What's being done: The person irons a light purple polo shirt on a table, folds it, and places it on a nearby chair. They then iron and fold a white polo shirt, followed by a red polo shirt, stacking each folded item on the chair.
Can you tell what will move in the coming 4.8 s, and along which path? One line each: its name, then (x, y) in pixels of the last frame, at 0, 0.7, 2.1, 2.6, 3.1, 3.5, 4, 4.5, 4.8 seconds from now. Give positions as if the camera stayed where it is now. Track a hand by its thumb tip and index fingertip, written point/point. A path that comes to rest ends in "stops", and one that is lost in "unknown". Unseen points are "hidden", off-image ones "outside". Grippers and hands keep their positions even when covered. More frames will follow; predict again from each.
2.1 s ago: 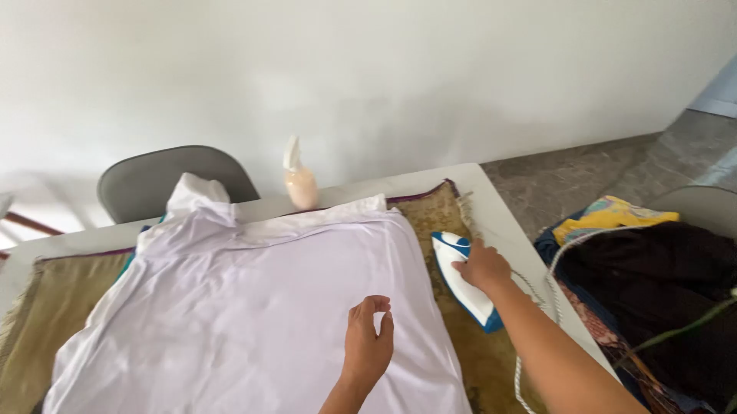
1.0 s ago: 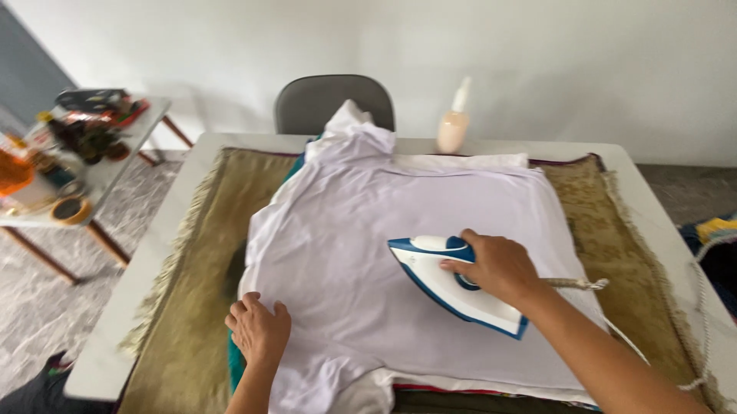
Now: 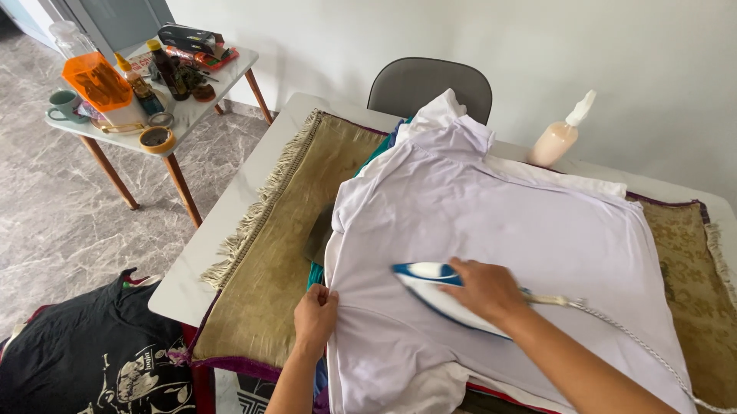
white and blue iron: (455, 296) (439, 271) (434, 209) (432, 207) (466, 200) (446, 178) (435, 169) (461, 197) (506, 207)
light purple polo shirt: (486, 271) (489, 268) (495, 252) (490, 254) (488, 252) (496, 248) (491, 248) (489, 252) (482, 260)
left hand: (334, 293)/(331, 299) (334, 287)/(332, 293) (346, 205)/(344, 214) (347, 213)/(341, 220) (344, 191)/(342, 200) (355, 176)/(354, 183) (347, 193)/(351, 193) (350, 180)/(352, 186) (340, 194)/(328, 197)
right hand: (441, 287)/(453, 265) (424, 263)/(437, 242) (420, 204)/(431, 191) (420, 203)/(432, 190) (454, 189)/(471, 181) (432, 174)/(446, 161) (422, 157)/(437, 142) (449, 190)/(461, 174) (497, 194)/(515, 185)

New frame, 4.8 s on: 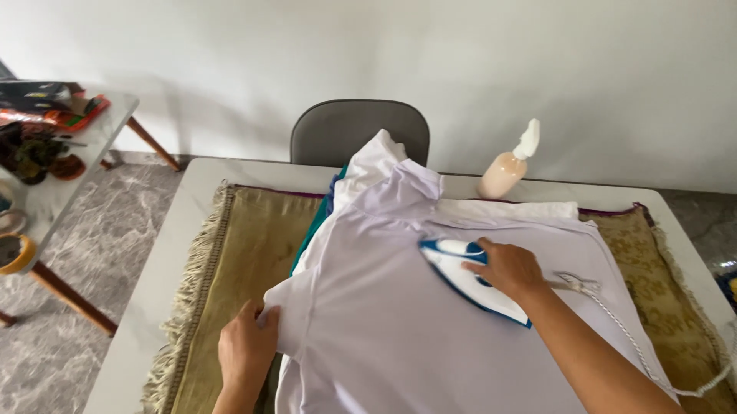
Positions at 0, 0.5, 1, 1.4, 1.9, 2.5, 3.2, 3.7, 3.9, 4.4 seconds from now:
white and blue iron: (476, 278) (503, 260) (561, 259) (612, 263) (638, 303) (626, 275) outside outside outside outside
light purple polo shirt: (455, 316) (429, 314) stops
left hand: (277, 310)/(263, 310) (463, 349)/(437, 305) (524, 341)/(492, 297) (542, 339)/(520, 295) (502, 299)/(484, 269) (520, 284)/(497, 254) outside/(450, 382) outside outside outside
right hand: (463, 267)/(480, 248) (491, 248)/(505, 230) (548, 241)/(560, 227) (600, 242)/(616, 243) (632, 289)/(639, 274) (618, 264)/(622, 253) (647, 402)/(658, 382) outside outside outside

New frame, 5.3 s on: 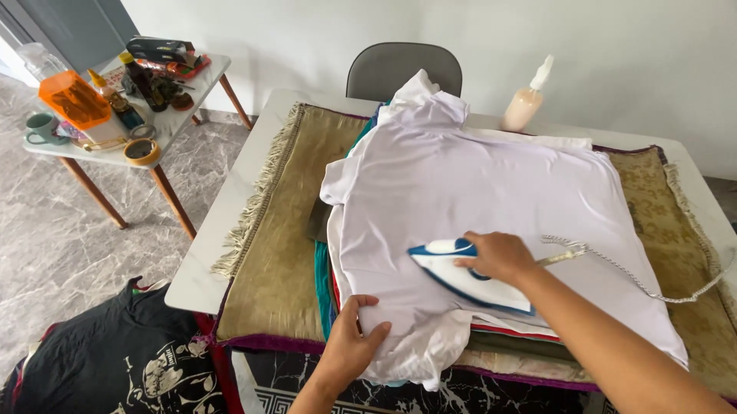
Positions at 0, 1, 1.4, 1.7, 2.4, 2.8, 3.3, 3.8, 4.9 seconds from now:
white and blue iron: (472, 274) (444, 277) (461, 273) (573, 283) (594, 193) (621, 189) (642, 226) (548, 181) (413, 140)
light purple polo shirt: (478, 232) (470, 225) (462, 216) (462, 216) (462, 216) (462, 216) (462, 216) (462, 216) (480, 200)
left hand: (387, 324)/(375, 302) (347, 332)/(344, 329) (371, 284)/(361, 273) (425, 261)/(418, 244) (544, 221)/(529, 195) (557, 217)/(548, 186) (554, 214)/(547, 183) (478, 194)/(465, 179) (358, 153)/(353, 159)
right hand: (453, 265)/(464, 240) (429, 275)/(441, 256) (451, 261)/(464, 242) (563, 262)/(586, 255) (587, 179)/(603, 173) (616, 169)/(635, 179) (640, 207)/(656, 211) (541, 182)/(543, 168) (402, 139)/(409, 124)

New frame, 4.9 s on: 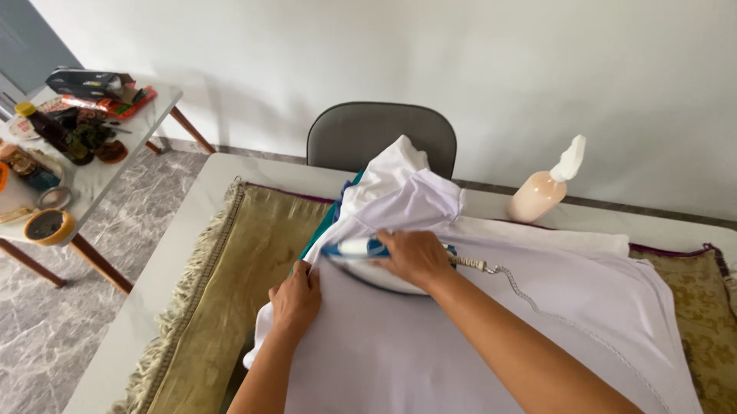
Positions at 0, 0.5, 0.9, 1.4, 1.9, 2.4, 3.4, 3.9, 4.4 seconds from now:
white and blue iron: (386, 263) (382, 326) (398, 339) (531, 337) (664, 411) (730, 361) outside outside outside
left hand: (314, 269)/(309, 271) (289, 297)/(284, 296) (277, 291)/(275, 290) (462, 366)/(446, 321) (521, 378)/(505, 331) (618, 388)/(607, 342) outside/(606, 373) outside/(646, 385) outside/(615, 407)
right hand: (370, 265)/(382, 238) (370, 318)/(384, 291) (384, 325)/(398, 294) (518, 309)/(541, 296) (636, 381)/(657, 362) (707, 334)/(725, 333) outside outside outside

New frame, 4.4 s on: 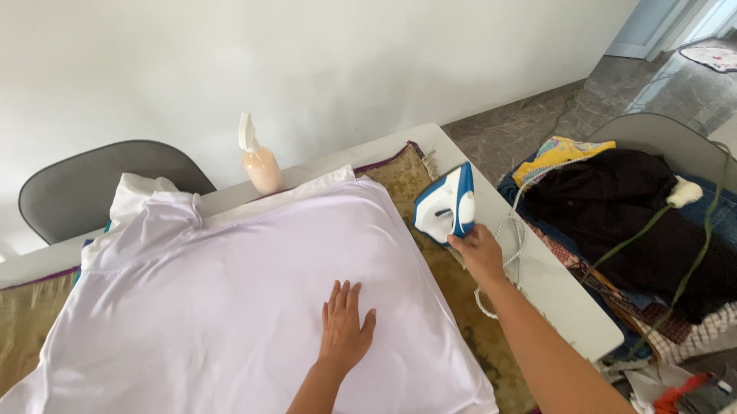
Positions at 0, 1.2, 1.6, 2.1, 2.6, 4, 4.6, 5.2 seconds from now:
light purple polo shirt: (253, 310) (268, 334) (259, 344) (248, 327) (268, 288) (243, 310) (250, 292) (242, 299)
left hand: (371, 313)/(356, 286) outside outside outside (91, 351)/(105, 348) (198, 354)/(201, 325) (248, 340)/(255, 316) (370, 347)/(362, 306)
right hand: (452, 239)/(463, 233) (413, 413)/(416, 400) outside/(391, 405) (446, 319)/(440, 313) (404, 242)/(402, 244) (393, 277)/(380, 259) (427, 291)/(455, 289) (461, 290)/(456, 280)

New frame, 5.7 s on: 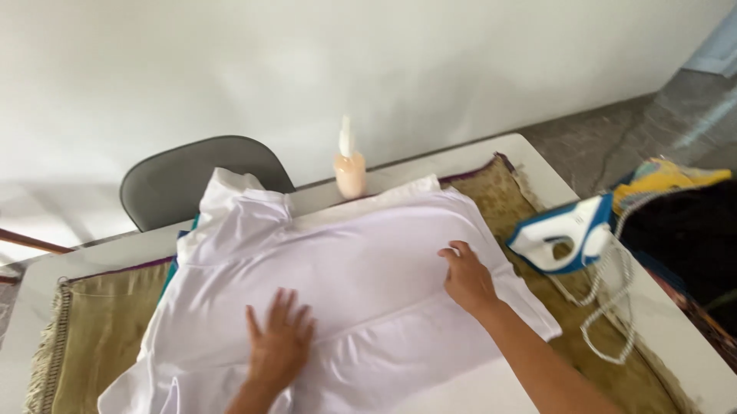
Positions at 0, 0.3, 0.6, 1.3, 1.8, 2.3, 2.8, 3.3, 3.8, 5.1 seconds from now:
light purple polo shirt: (328, 310) (335, 292) (349, 285) (343, 296) (339, 312) (356, 340) (358, 338) (339, 354) stops
left hand: (311, 329)/(307, 306) (209, 282)/(192, 269) (223, 256)/(204, 255) (195, 259)/(201, 254) (168, 284)/(181, 278) outside/(202, 409) outside outside outside outside/(262, 395)
right hand: (453, 270)/(442, 256) (425, 215)/(407, 199) (441, 213)/(430, 201) (391, 223)/(382, 218) (438, 221)/(428, 213) (522, 299)/(522, 292) (526, 303)/(529, 295) (203, 336)/(224, 320) (235, 314)/(231, 304) (464, 351)/(458, 332)

